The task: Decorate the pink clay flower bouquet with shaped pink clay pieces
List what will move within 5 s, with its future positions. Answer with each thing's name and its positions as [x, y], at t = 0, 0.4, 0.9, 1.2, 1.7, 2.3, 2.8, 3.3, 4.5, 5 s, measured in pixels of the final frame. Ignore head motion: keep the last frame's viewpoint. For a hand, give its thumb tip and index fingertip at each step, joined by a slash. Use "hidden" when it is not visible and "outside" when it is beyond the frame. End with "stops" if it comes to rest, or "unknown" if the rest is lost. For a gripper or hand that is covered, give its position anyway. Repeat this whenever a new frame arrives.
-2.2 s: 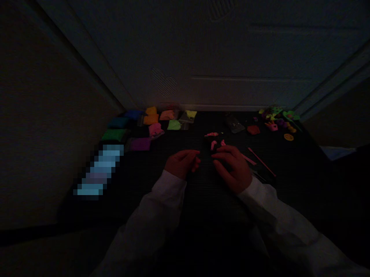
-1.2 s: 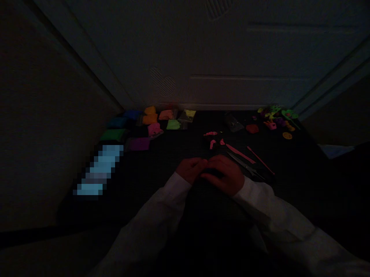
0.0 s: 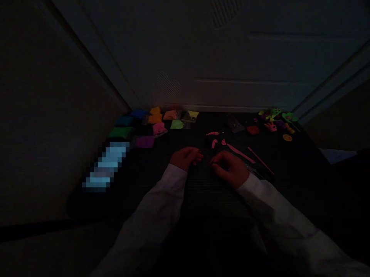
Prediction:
small piece of dark clay: [210, 164] [206, 173] [202, 165] [205, 172] [202, 164] [205, 178] [205, 174] hidden hidden hidden
left hand: [200, 150]/[201, 152] [201, 154]/[199, 152] [195, 148]/[197, 143] [196, 148]/[196, 146] stops
right hand: [213, 167]/[213, 164] [206, 176]/[209, 174] [209, 171]/[198, 164] [205, 173]/[207, 173] [210, 169]/[199, 163] [204, 179]/[213, 177] [205, 176]/[204, 173] [213, 193]/[206, 177] outside/[260, 76] [219, 182]/[210, 181]

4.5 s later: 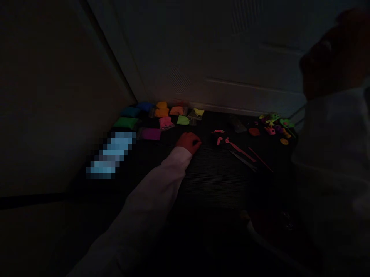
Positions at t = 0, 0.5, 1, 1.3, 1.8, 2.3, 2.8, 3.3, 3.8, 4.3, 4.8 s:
right hand: [358, 29]/[271, 81] [223, 175]/[214, 175] [211, 159]/[216, 163] [203, 176]/[206, 177] [203, 169]/[207, 171] [198, 167]/[203, 169] [195, 168]/[199, 170] [193, 169]/[197, 171] [194, 164]/[198, 166] [192, 171]/[196, 173] [192, 166]/[197, 168]

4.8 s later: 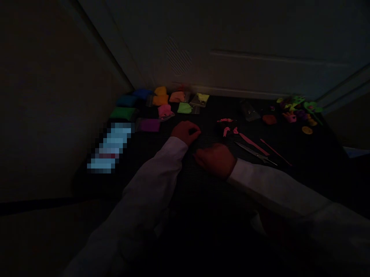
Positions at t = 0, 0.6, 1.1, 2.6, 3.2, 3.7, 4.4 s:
right hand: [195, 160]/[200, 162] [195, 160]/[200, 161] [193, 161]/[198, 162] [189, 163]/[194, 163] stops

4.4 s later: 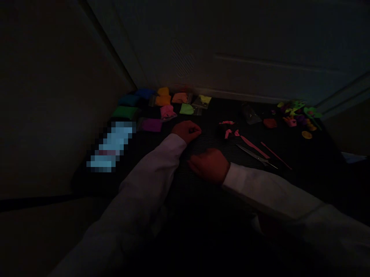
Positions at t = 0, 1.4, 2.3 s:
small piece of dark clay: hidden [262, 122] [297, 113]
left hand: [199, 133]/[199, 132] [213, 140]/[213, 137] [265, 172]/[266, 160]
right hand: [190, 163]/[195, 164] [268, 112]/[265, 125] [304, 102]/[263, 115]

